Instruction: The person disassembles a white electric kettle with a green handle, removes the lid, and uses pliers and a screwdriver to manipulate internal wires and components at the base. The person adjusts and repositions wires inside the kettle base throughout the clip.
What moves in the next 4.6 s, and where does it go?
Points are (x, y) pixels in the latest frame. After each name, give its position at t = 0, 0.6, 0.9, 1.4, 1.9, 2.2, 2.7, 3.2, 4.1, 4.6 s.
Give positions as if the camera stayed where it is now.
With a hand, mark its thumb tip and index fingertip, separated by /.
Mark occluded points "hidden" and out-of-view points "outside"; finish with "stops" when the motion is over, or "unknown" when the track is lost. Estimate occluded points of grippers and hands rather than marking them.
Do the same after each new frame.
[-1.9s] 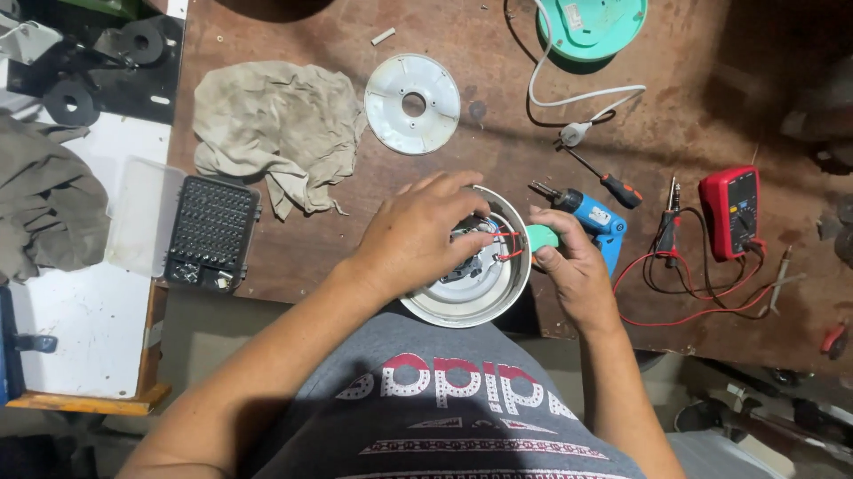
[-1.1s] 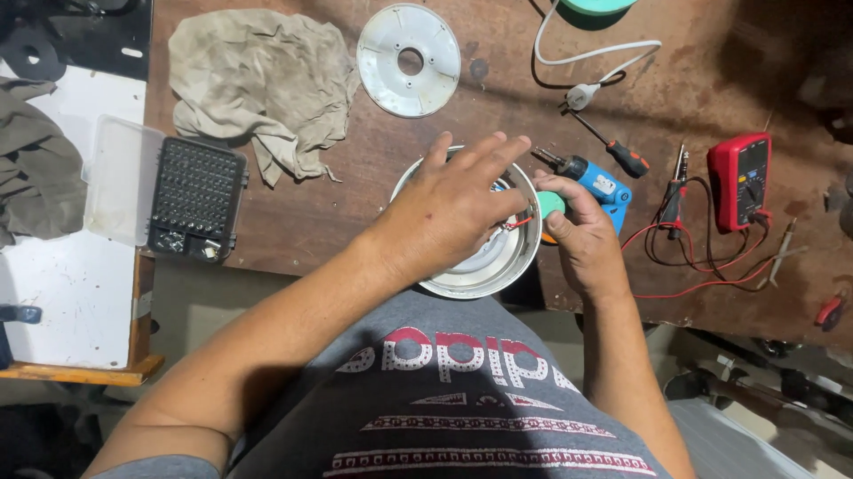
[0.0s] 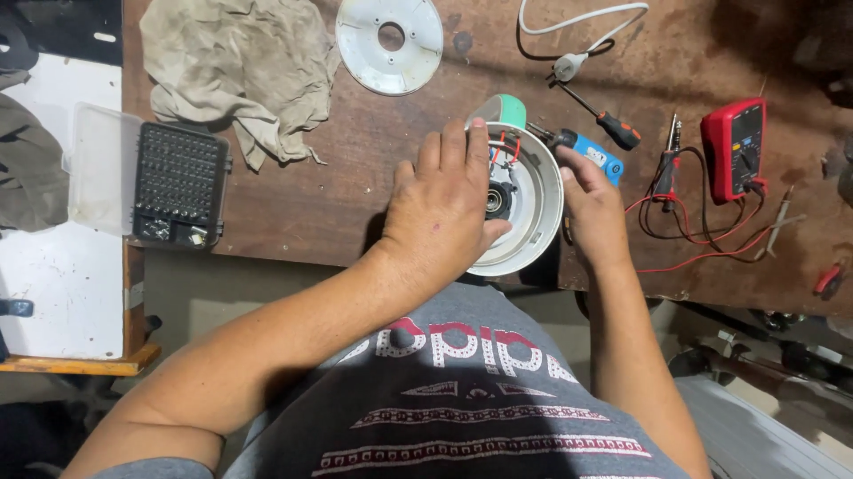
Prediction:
white electric kettle with green handle: (500, 200) (497, 183) (503, 187) (522, 188) (535, 194) stops
orange-handled needle-nose pliers: (539, 205) (539, 201) (515, 199) (621, 192) (603, 179) (600, 177) (599, 174) (590, 175) (600, 175) (605, 184)
left hand: (508, 228)/(477, 120) (507, 214)/(471, 110) (514, 216)/(472, 113) (527, 218)/(502, 120) (536, 215)/(532, 117) (535, 214)/(531, 114) (531, 213)/(530, 114) (528, 208)/(522, 106) (532, 212)/(528, 110) (536, 212)/(527, 111)
right hand: (562, 172)/(560, 150) (555, 229)/(559, 206) (526, 214)/(533, 202) (635, 229)/(629, 206) (611, 210)/(630, 213) (607, 212)/(633, 212) (610, 209)/(611, 191) (601, 210)/(623, 197) (611, 209)/(618, 208) (613, 212)/(616, 224)

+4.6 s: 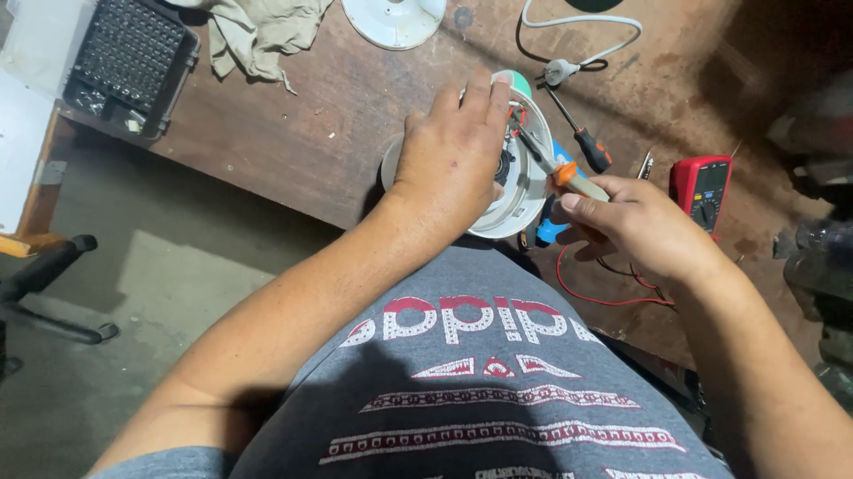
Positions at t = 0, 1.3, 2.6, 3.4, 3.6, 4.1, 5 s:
white electric kettle with green handle: (497, 165) (500, 174) (493, 177) (497, 176) (497, 176) (490, 176) (477, 181)
orange-handled needle-nose pliers: (562, 173) (555, 192) (548, 194) (553, 195) (548, 199) (551, 188) (560, 202)
left hand: (492, 190)/(502, 72) (486, 174)/(509, 93) (492, 205)/(500, 100) (493, 208)/(500, 96) (493, 209)/(501, 95) (485, 207)/(493, 97) (463, 215)/(476, 101)
right hand: (563, 200)/(564, 215) (559, 211)/(566, 234) (571, 228)/(587, 221) (564, 198)/(570, 232) (576, 205)/(571, 234) (558, 225)/(584, 228) (569, 230)/(545, 232)

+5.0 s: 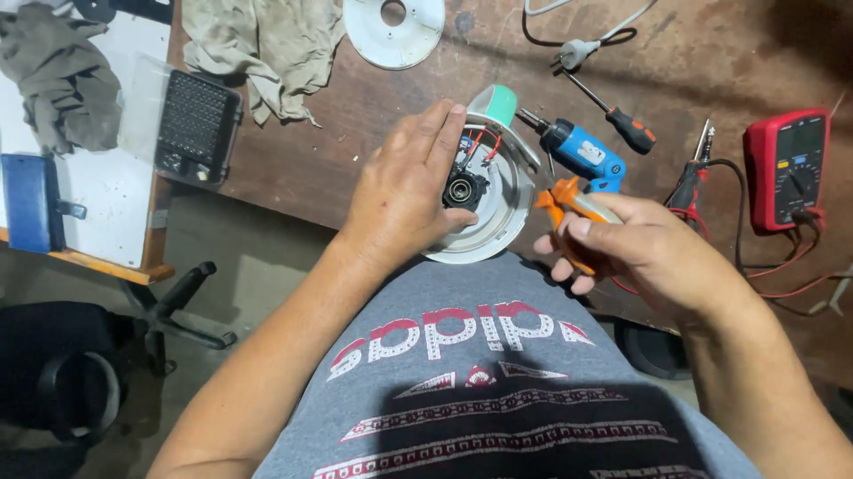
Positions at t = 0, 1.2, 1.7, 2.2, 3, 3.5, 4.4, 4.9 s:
orange-handled needle-nose pliers: (558, 198) (540, 206) (537, 201) (539, 201) (560, 182) (549, 199) hidden hidden
left hand: (469, 220)/(455, 110) (491, 210)/(481, 125) (493, 212)/(458, 98) (465, 186)/(469, 143) (450, 177)/(465, 144) (455, 150)/(456, 139) (432, 175)/(437, 130) (403, 174)/(422, 133)
right hand: (568, 227)/(549, 231) (576, 225)/(559, 235) (572, 218)/(563, 231) (570, 219)/(566, 234) (573, 208)/(550, 207) (541, 218)/(543, 217) (499, 150)/(509, 146) (485, 161)/(496, 156)

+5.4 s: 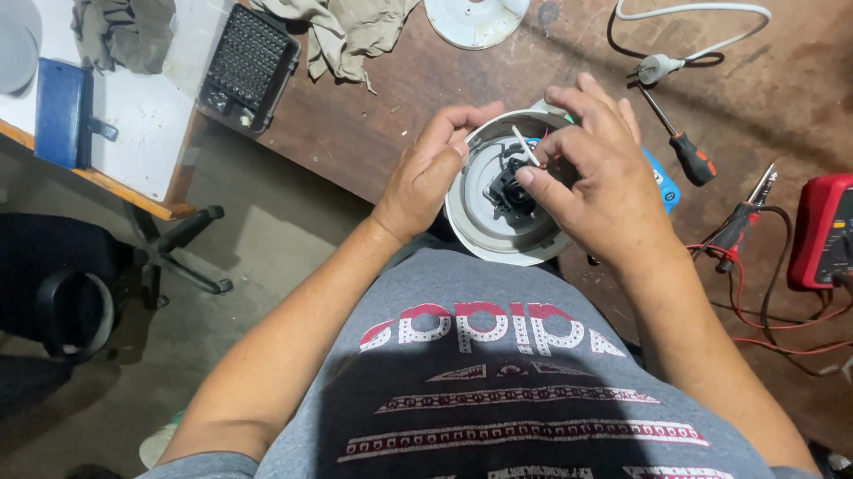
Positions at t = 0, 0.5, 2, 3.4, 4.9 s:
white electric kettle with green handle: (512, 188) (509, 176) (506, 168) (536, 187) (495, 169)
left hand: (464, 143)/(488, 122) (471, 129)/(495, 107) (464, 121)/(486, 96) (486, 154)/(508, 117) (462, 159)/(472, 145)
right hand: (522, 177)/(543, 168) (510, 149)/(540, 130) (505, 120)/(516, 116) (577, 145)/(585, 133) (532, 92)/(532, 96)

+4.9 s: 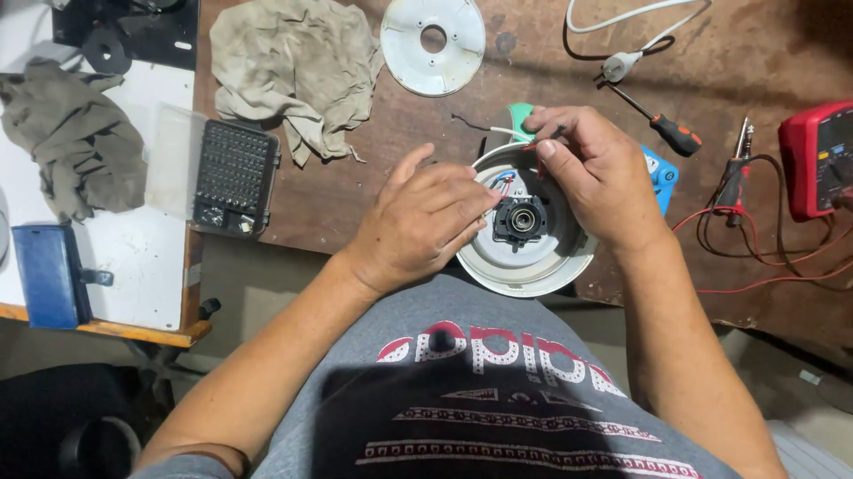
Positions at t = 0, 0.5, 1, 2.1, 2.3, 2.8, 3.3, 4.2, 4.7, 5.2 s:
white electric kettle with green handle: (524, 218) (522, 215) (516, 204) (504, 214) (508, 213) (514, 222) (522, 229) (530, 229) (537, 228) (537, 225)
left hand: (490, 218)/(497, 203) (478, 186)/(488, 177) (469, 154)/(480, 139) (504, 156)/(506, 148) (501, 153)/(486, 128) (503, 169)/(495, 147) (513, 182)/(503, 164) (509, 165)/(506, 165) stops
right hand: (537, 139)/(536, 141) (535, 139)/(536, 141) (530, 131)/(530, 131) (508, 138)/(512, 136) (516, 142)/(518, 139) (518, 161)/(525, 153) (547, 212)/(552, 198) (463, 240)/(472, 213) (474, 264)/(478, 219) (467, 252)/(474, 227)

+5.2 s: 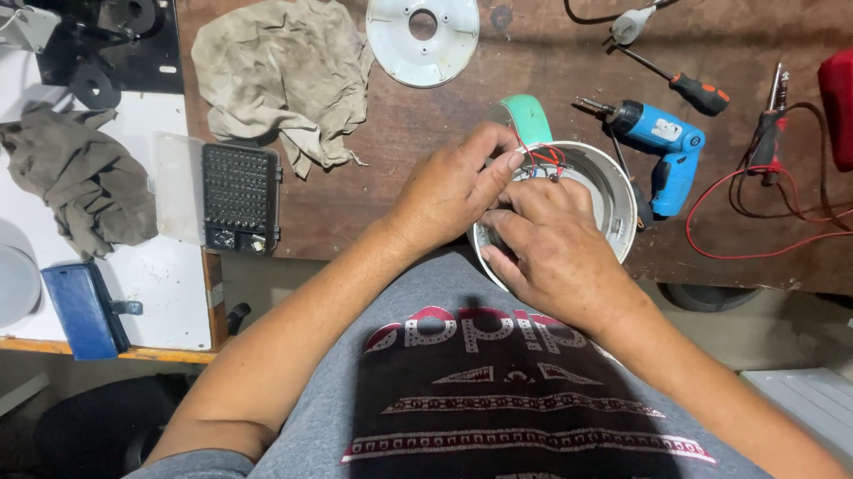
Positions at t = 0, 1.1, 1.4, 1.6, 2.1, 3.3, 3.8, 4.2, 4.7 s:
white electric kettle with green handle: (554, 218) (534, 214) (543, 227) (556, 233) (555, 239) (584, 234) (585, 238) (593, 241) (570, 223)
black and orange screwdriver: (634, 189) (634, 189) (634, 189) (634, 189) (612, 184) (649, 285) (641, 281) (641, 282) (719, 267)
left hand: (515, 160)/(508, 156) (457, 172)/(424, 157) (576, 192)/(595, 138) (579, 169)/(578, 159) (558, 175)/(556, 166) (611, 165)/(586, 172) (616, 178)/(596, 181) (617, 170)/(614, 184) (582, 151)/(560, 163)
right hand: (482, 253)/(487, 227) (607, 224)/(613, 173) (640, 220)/(615, 177) (712, 217)/(698, 204) (615, 218)/(632, 198) (653, 304)/(680, 281) (643, 292)/(667, 280) (639, 292)/(649, 277) (726, 291)/(746, 274)

